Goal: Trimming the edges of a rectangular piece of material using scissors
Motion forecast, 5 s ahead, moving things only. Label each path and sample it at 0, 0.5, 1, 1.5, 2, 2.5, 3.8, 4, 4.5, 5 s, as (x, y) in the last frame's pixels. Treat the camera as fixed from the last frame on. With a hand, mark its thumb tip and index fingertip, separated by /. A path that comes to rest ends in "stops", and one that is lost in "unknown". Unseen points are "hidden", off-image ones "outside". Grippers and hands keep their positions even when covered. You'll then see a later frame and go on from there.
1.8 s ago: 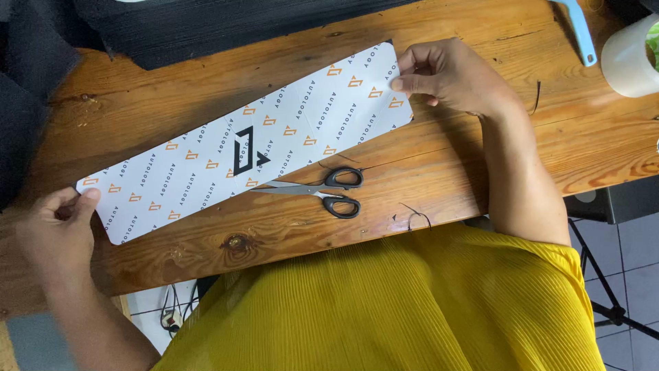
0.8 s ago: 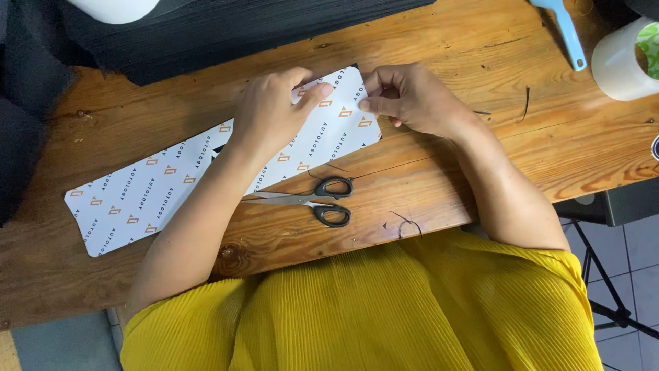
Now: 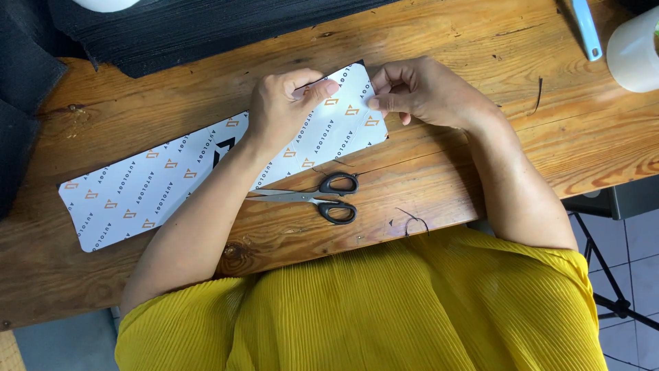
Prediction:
black-handled scissors: (312, 197) (312, 197) (312, 197) (305, 195) (309, 195) (365, 174) (397, 37) (390, 42) (420, 74) (403, 88)
left hand: (335, 83)/(324, 99) (339, 89)/(330, 99) (336, 82)/(328, 100) (335, 83)/(332, 96) (333, 83)/(333, 94) stops
right hand: (369, 105)/(374, 106) (374, 104)/(377, 108) (424, 54)/(429, 56) (336, 214)/(337, 205) (333, 191)/(343, 180) (402, 171)/(378, 162) (366, 82)/(379, 46) (369, 87)/(383, 45) (435, 105)/(434, 99) (407, 116)/(421, 112)

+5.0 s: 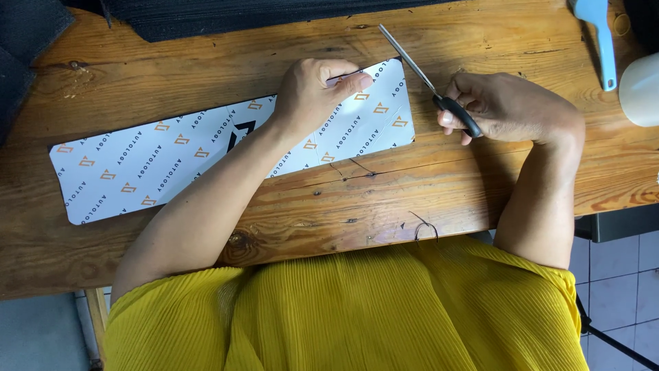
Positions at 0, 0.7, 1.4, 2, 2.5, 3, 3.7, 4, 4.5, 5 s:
black-handled scissors: (435, 93) (427, 94) (428, 91) (433, 115) (423, 89) stops
left hand: (370, 76)/(366, 85) (370, 78)/(366, 87) (368, 78)/(365, 84) (370, 74)/(361, 91) (369, 75)/(365, 84) (368, 74)/(362, 87) (367, 76)/(363, 85) (367, 75)/(362, 87) (367, 74)/(355, 95) (367, 75)/(352, 96)
right hand: (437, 121)/(450, 119) (427, 123)/(441, 120) (427, 119)/(442, 115) (433, 135)/(436, 147) (417, 115)/(433, 118) (419, 120)/(431, 118) (417, 121)/(430, 117) (414, 120)/(428, 114) (416, 118)/(431, 115) (419, 119)/(439, 110)

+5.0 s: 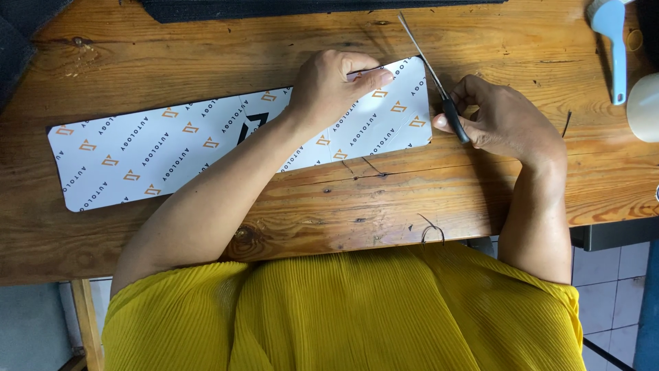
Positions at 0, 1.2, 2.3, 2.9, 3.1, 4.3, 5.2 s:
black-handled scissors: (442, 91) (442, 91) (451, 92) (460, 77) (459, 76) (447, 85) (450, 83)
left hand: (390, 73)/(372, 94) (389, 77)/(382, 88) (390, 75)/(384, 87) (389, 76)/(383, 88) (390, 78)/(385, 81) (390, 75)/(367, 95) (390, 74)/(365, 94)
right hand: (436, 122)/(456, 113) (435, 123)/(459, 112) (443, 124)/(461, 110) (459, 112)/(469, 100) (460, 107)/(459, 101) (449, 123)/(461, 107) (454, 122)/(474, 109)

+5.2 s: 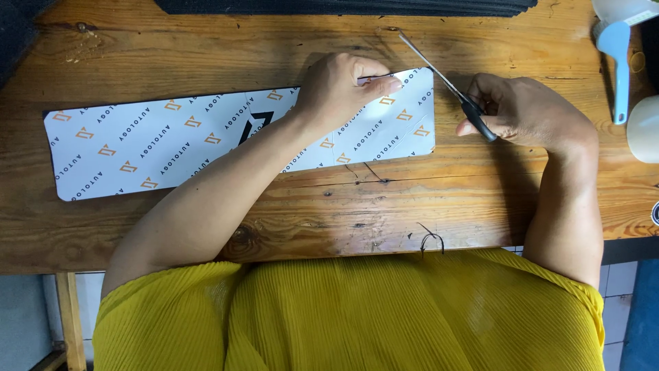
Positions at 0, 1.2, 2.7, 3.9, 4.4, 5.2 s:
left hand: (399, 81)/(373, 99) (397, 81)/(383, 99) (397, 81)/(365, 98) (397, 81)/(362, 96) (397, 81)/(373, 99) (397, 83)/(389, 94)
right hand: (459, 132)/(479, 121) (457, 131)/(464, 124) (456, 134)/(470, 120) (451, 132)/(479, 119) (464, 128)/(470, 125) (460, 135)/(461, 139)

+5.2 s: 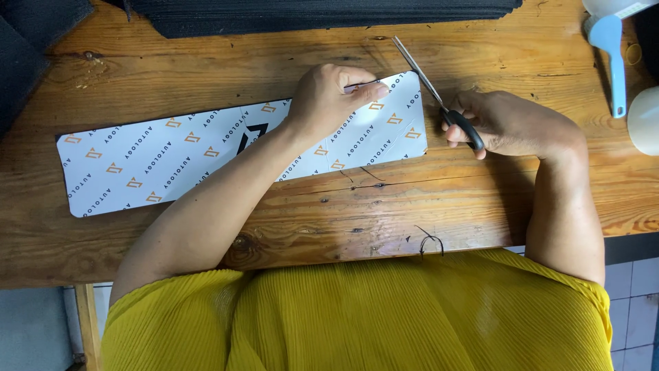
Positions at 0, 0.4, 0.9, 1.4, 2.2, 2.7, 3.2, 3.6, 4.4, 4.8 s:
left hand: (386, 88)/(379, 100) (385, 87)/(377, 101) (386, 86)/(368, 107) (388, 86)/(367, 107) (387, 86)/(366, 107) (386, 87)/(364, 107) (387, 86)/(356, 105) (387, 87)/(362, 107) (384, 90)/(359, 109) (386, 91)/(353, 106)
right hand: (453, 136)/(455, 140) (447, 137)/(457, 139) (448, 139)/(453, 137) (436, 143)/(463, 134) (440, 141)/(472, 121) (443, 143)/(472, 118) (436, 142)/(469, 112) (438, 143)/(469, 112) (449, 142)/(480, 112) (452, 137)/(484, 108)

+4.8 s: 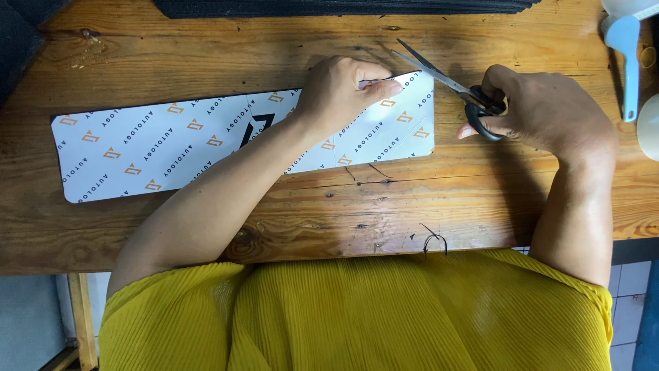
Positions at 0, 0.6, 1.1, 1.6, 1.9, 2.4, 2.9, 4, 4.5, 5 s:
black-handled scissors: (462, 91) (462, 90) (463, 92) (482, 79) (487, 74) (466, 92) (462, 99) stops
left hand: (398, 84)/(363, 98) (397, 86)/(367, 100) (400, 84)/(369, 101) (398, 83)/(358, 93) (399, 84)/(383, 100) (401, 83)/(393, 92) (401, 82)/(392, 93) (401, 82)/(382, 100) (400, 84)/(376, 101) (398, 82)/(386, 97)
right hand: (462, 134)/(497, 106) (465, 135)/(499, 107) (464, 135)/(504, 108) (477, 109)/(507, 108) (490, 113)/(490, 108) (466, 129)/(470, 116) (463, 134)/(471, 124) (469, 134)/(472, 128) (470, 135)/(468, 133) (463, 139)/(478, 123)

